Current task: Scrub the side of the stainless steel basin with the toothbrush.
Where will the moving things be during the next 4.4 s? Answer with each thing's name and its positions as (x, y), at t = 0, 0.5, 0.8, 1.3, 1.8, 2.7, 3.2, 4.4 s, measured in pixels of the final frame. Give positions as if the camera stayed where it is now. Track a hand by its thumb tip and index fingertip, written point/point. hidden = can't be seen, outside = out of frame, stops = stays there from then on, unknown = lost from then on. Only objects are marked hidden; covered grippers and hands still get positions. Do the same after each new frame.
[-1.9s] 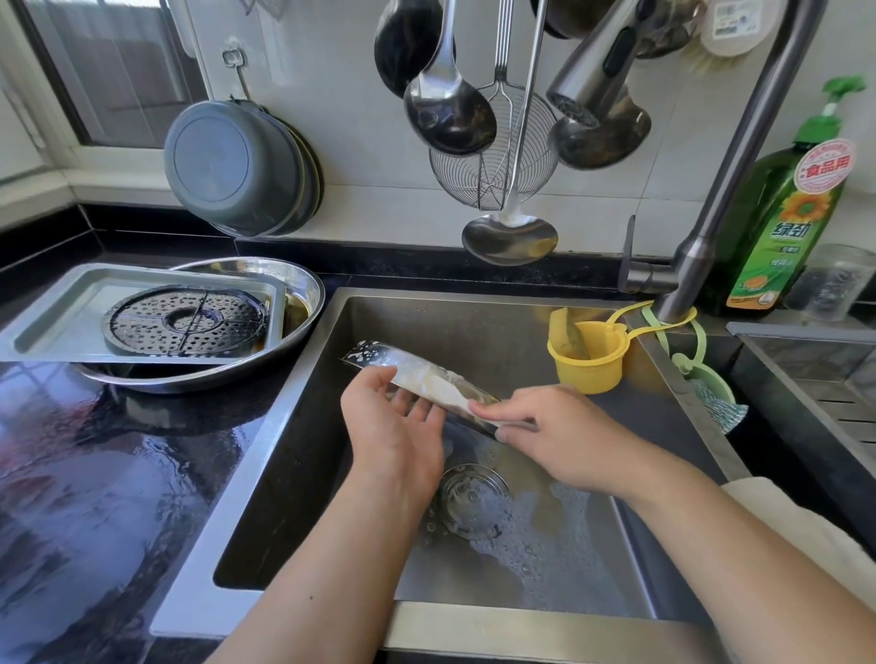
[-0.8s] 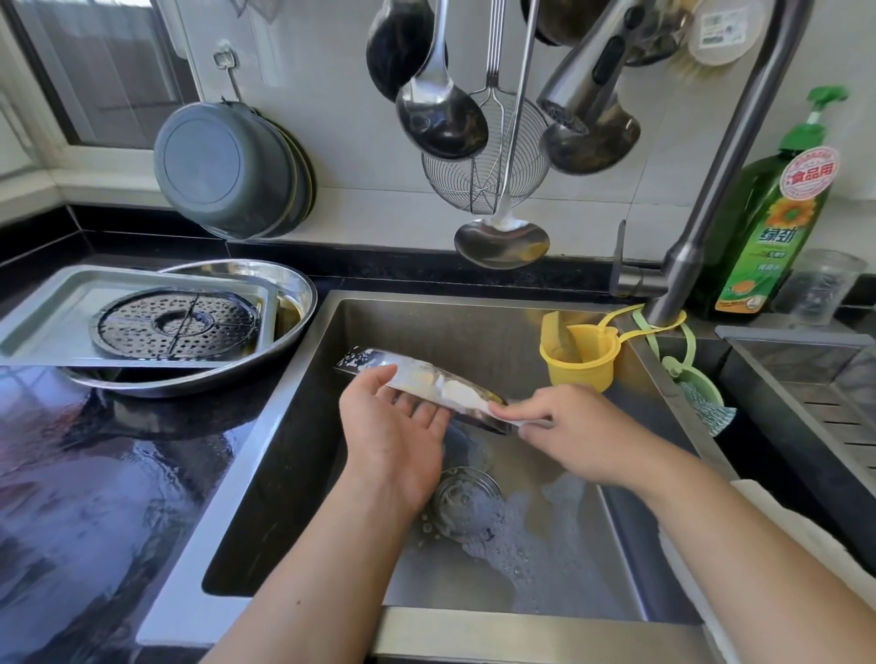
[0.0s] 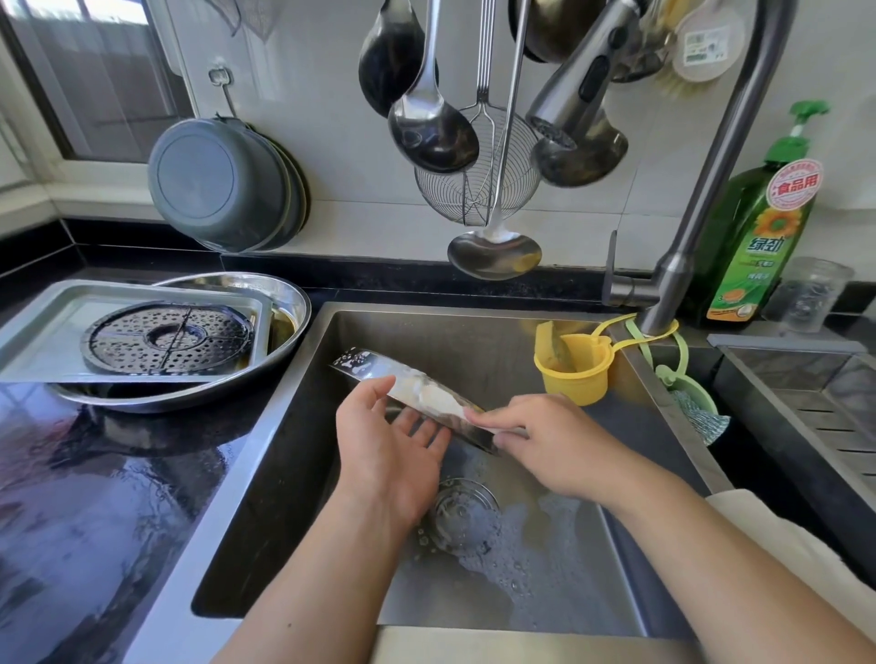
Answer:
stainless steel basin: (416, 394) (412, 397) (416, 404) (419, 405) (449, 433) (435, 414) (432, 405) (422, 402)
white toothbrush: (479, 420) (452, 416) (490, 435) (482, 438) (490, 404) (471, 425) (487, 417) (476, 427)
left hand: (403, 382)/(400, 377) (408, 385)/(429, 375) (395, 384)/(417, 372) (405, 380)/(435, 382) (406, 374)/(438, 378) (405, 383)/(435, 377) (391, 379)/(411, 368) (392, 378)/(411, 365)
right hand: (493, 426)/(455, 403) (466, 427)/(432, 399) (509, 438)/(469, 424) (494, 439)/(457, 424) (507, 416)/(467, 393) (491, 432)/(453, 410) (499, 426)/(462, 406) (486, 441)/(451, 417)

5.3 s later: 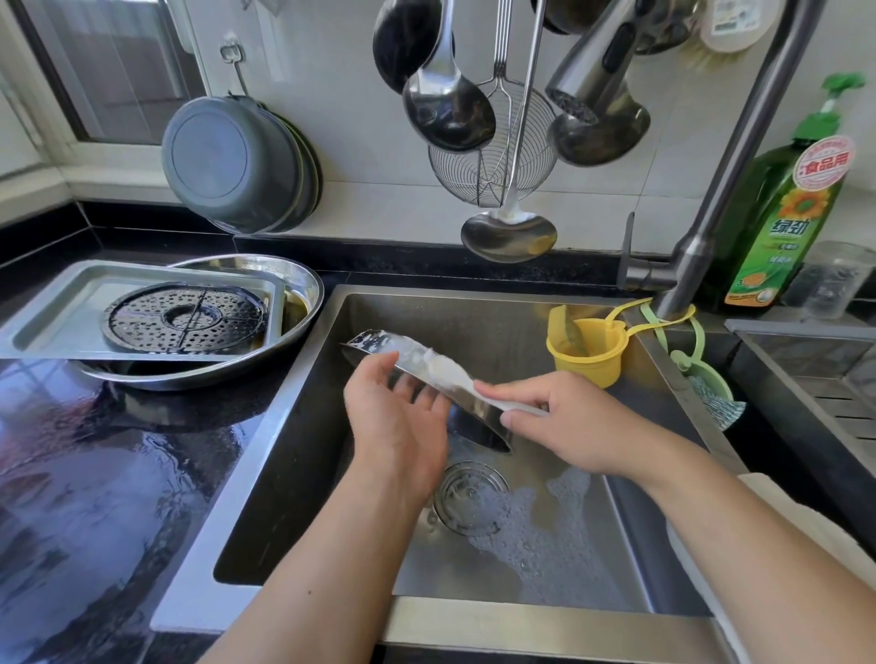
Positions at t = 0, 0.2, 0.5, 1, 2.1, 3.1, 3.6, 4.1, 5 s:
stainless steel basin: (431, 382) (433, 382) (432, 382) (426, 382) (454, 394) (438, 387) (426, 386) (450, 389) (445, 383)
white toothbrush: (487, 397) (483, 411) (480, 412) (481, 409) (503, 398) (516, 422) (517, 427) (504, 397) (523, 391)
left hand: (413, 360)/(426, 347) (429, 368)/(451, 363) (419, 362)/(437, 359) (415, 353)/(433, 352) (399, 349)/(429, 347) (410, 362)/(430, 353) (397, 364)/(408, 357) (434, 369)/(450, 362) (426, 365)/(437, 353)
right hand: (493, 411)/(462, 381) (493, 421)/(460, 393) (496, 418)/(462, 390) (498, 419)/(465, 391) (522, 412)/(482, 390) (522, 436)/(488, 406) (527, 435)/(494, 409) (508, 401)/(508, 423) (530, 388)/(563, 427)

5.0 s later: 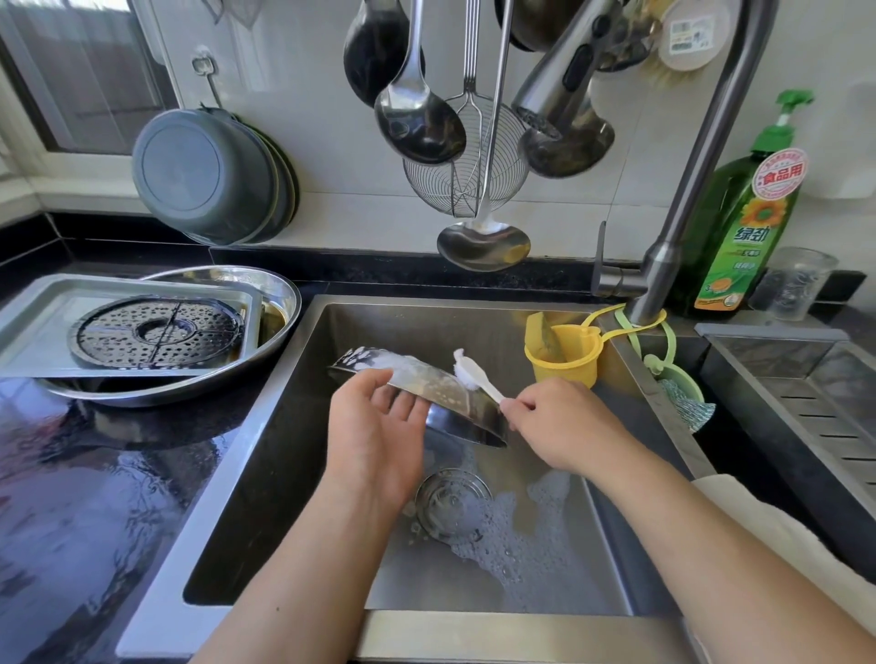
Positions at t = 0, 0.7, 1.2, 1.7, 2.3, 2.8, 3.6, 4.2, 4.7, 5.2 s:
stainless steel basin: (422, 393) (408, 394) (404, 400) (408, 402) (420, 399) (425, 405) (417, 393) (425, 414) (434, 435) (484, 458)
white toothbrush: (500, 398) (467, 421) (470, 427) (451, 439) (496, 434) (528, 421) (498, 449) (555, 408) (515, 372) (518, 362)
left hand: (402, 375)/(413, 363) (383, 409)/(396, 398) (367, 429)/(369, 409) (370, 431)/(373, 414) (361, 438)/(365, 407) (338, 433)/(342, 422) (332, 437)/(338, 417) unknown
right hand: (506, 395)/(538, 434) (470, 414)/(487, 454) (476, 424)/(490, 465) (458, 436)/(477, 473) (504, 436)/(526, 466) (527, 420)/(540, 453) (493, 450)/(519, 475) (557, 414)/(560, 444) (523, 365)/(519, 394) (529, 364)/(494, 316)

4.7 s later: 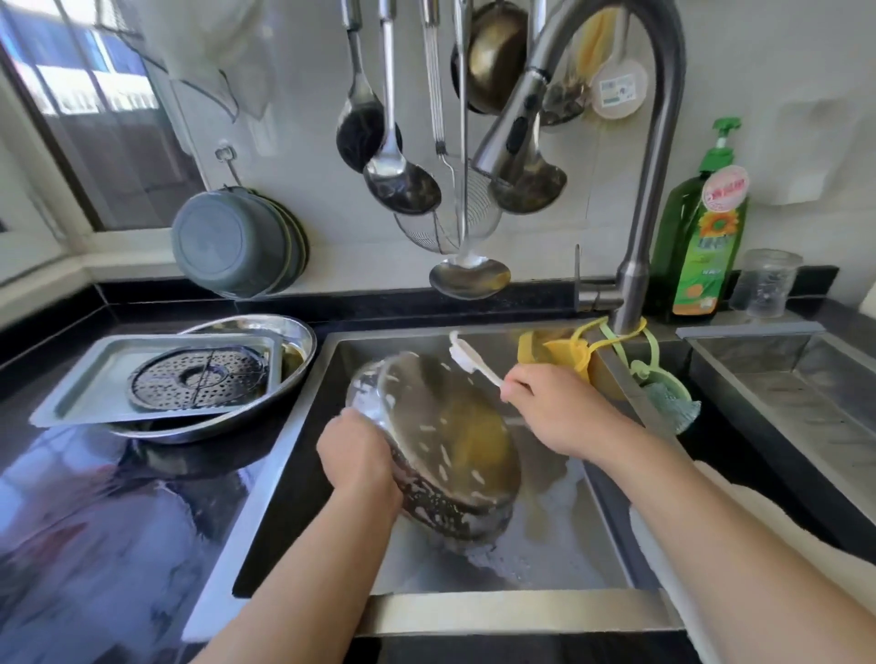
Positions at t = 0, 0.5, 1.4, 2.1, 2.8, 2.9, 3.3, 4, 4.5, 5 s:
stainless steel basin: (435, 445) (482, 462) (456, 449) (458, 454) (458, 447) (461, 444) (455, 438) (460, 443) (462, 437) (451, 438)
white toothbrush: (500, 382) (502, 373) (460, 407) (448, 430) (471, 391) (509, 381) (520, 386) (468, 406) (487, 382) (459, 422)
left hand: (349, 408)/(365, 416) (393, 404)/(411, 411) (379, 391)/(382, 420) (375, 390)/(394, 414) (374, 383)/(388, 421) (372, 385)/(383, 422) (365, 384)/(370, 415) (377, 385)/(381, 403) (372, 383)/(386, 393) (368, 392)/(388, 399)
right hand: (506, 376)/(505, 401) (511, 375)/(477, 335) (472, 417)/(439, 378) (465, 442)/(424, 398) (485, 405)/(461, 362) (516, 391)/(494, 351) (525, 396)/(507, 357) (486, 421)/(451, 381) (501, 394)/(472, 356) (481, 424)/(442, 395)

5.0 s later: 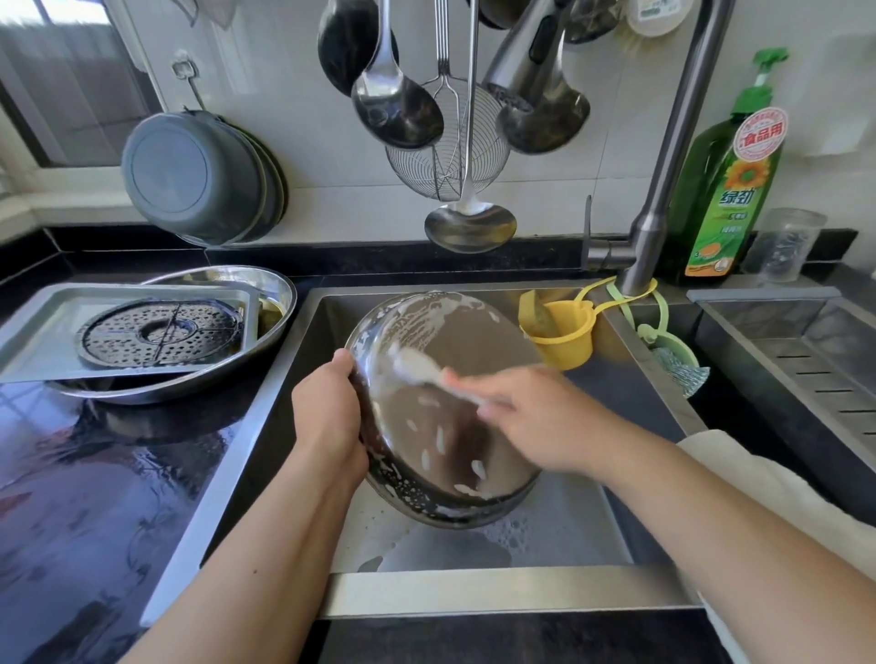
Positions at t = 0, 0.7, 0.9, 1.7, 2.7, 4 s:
stainless steel basin: (448, 407) (439, 397) (429, 391) (408, 377) (383, 362) (386, 354)
white toothbrush: (458, 389) (462, 391) (471, 390) (471, 396) (473, 414) (514, 379)
left hand: (357, 355)/(379, 363) (345, 361)/(368, 364) (335, 362)/(358, 365) (314, 364)/(339, 362) (295, 377)/(312, 369) (290, 355)/(319, 350)
right hand: (483, 392)/(441, 359) (481, 398)/(437, 370) (490, 397)/(446, 369) (489, 404)/(445, 376) (496, 420)/(450, 393) (526, 385)/(491, 356)

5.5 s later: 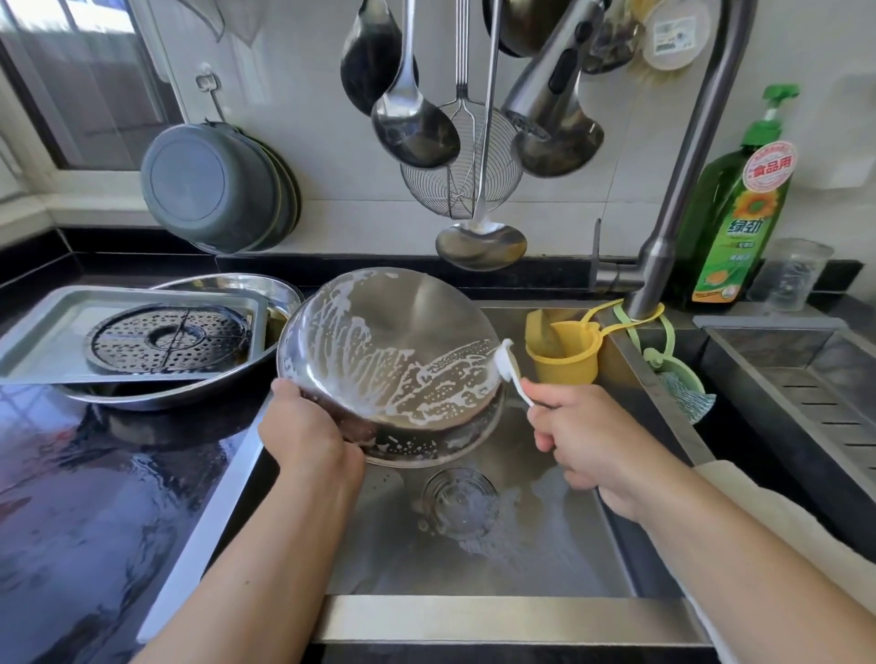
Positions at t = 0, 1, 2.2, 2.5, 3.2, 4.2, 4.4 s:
stainless steel basin: (391, 364) (424, 368) (460, 417) (451, 429) (435, 416) (443, 402) (455, 400)
white toothbrush: (526, 396) (546, 404) (493, 384) (495, 387) (449, 403) (534, 373) (547, 355)
left hand: (291, 378)/(316, 374) (321, 339)/(344, 362) (410, 343)/(389, 407) (390, 370)/(396, 409) (356, 324)/(429, 379) (329, 338)/(342, 387) (344, 331)/(389, 372)
right hand: (537, 403)/(517, 375) (552, 404)/(540, 385) (515, 397)/(480, 365) (514, 392)/(477, 356) (472, 412)/(436, 372) (543, 374)/(526, 344) (552, 360)/(537, 326)

